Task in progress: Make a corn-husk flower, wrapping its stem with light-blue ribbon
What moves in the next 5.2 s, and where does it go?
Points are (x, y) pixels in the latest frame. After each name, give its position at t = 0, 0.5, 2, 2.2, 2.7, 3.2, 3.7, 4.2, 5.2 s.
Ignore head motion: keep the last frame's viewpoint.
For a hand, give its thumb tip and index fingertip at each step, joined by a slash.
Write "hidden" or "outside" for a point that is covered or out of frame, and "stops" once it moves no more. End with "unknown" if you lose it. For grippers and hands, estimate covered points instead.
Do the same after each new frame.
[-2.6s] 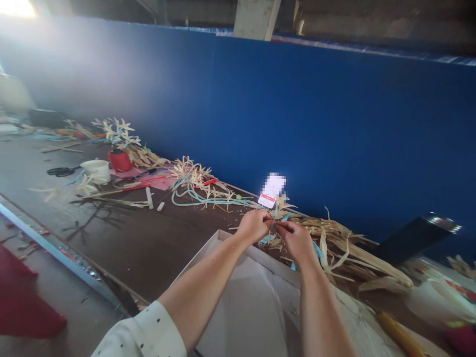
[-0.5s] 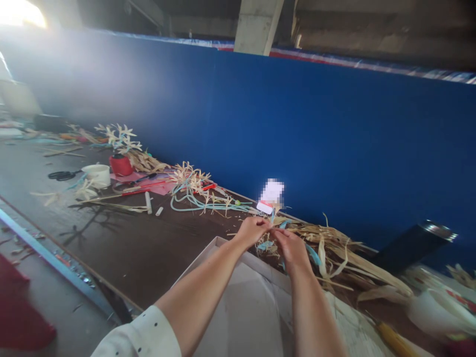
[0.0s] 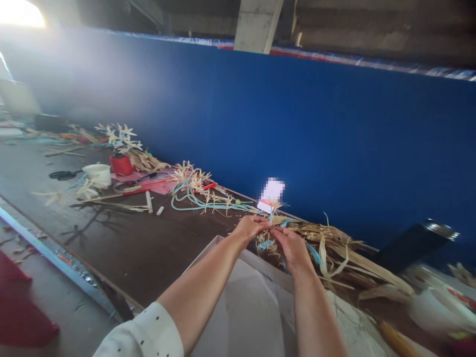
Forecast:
left hand: (275, 223)/(271, 225) (271, 224)/(267, 225) (271, 226)/(265, 227) (275, 225)/(268, 227) (276, 223)/(276, 225) (270, 224)/(268, 229) stops

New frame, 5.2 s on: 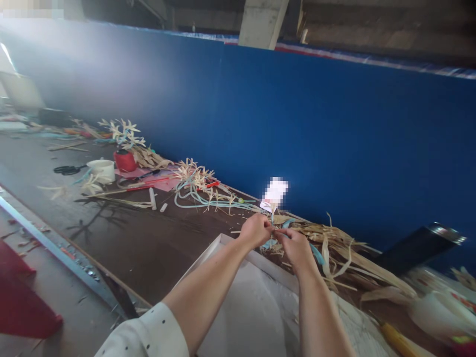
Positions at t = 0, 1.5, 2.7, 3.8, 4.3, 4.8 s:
left hand: (274, 227)/(269, 232) (282, 223)/(282, 224) (274, 226)/(271, 229) (273, 229)/(269, 235) (274, 229)/(272, 232) (279, 225)/(278, 227)

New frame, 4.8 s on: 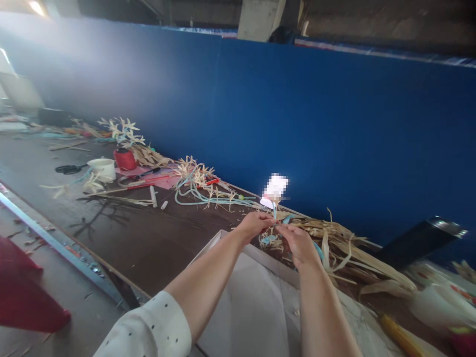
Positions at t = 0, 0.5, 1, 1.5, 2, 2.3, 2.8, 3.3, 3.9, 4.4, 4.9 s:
corn-husk flower with blue-wrapped stem: (275, 213) (274, 215) (273, 216) (273, 215) (269, 213) (269, 212) (276, 210) (273, 213) (272, 212) (282, 211) (286, 209)
light-blue ribbon: (320, 252) (318, 251) (315, 248) (314, 248) (306, 258) (306, 255) (316, 250) (316, 249) (308, 258) (314, 254) (320, 249)
left hand: (278, 220)/(277, 223) (274, 222)/(271, 228) (270, 224)/(269, 228) (270, 224)/(268, 227) (266, 225)/(268, 227) (267, 221)/(269, 224) (278, 217)/(277, 219) (273, 218)/(273, 221) (268, 220)/(270, 224) (276, 214)/(278, 220) (283, 219)/(278, 225)

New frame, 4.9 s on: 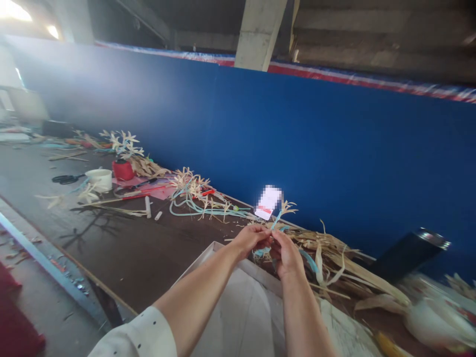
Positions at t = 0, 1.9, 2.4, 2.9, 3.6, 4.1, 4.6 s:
corn-husk flower with blue-wrapped stem: (277, 220) (275, 221) (278, 223) (277, 221) (275, 222) (272, 223) (267, 221)

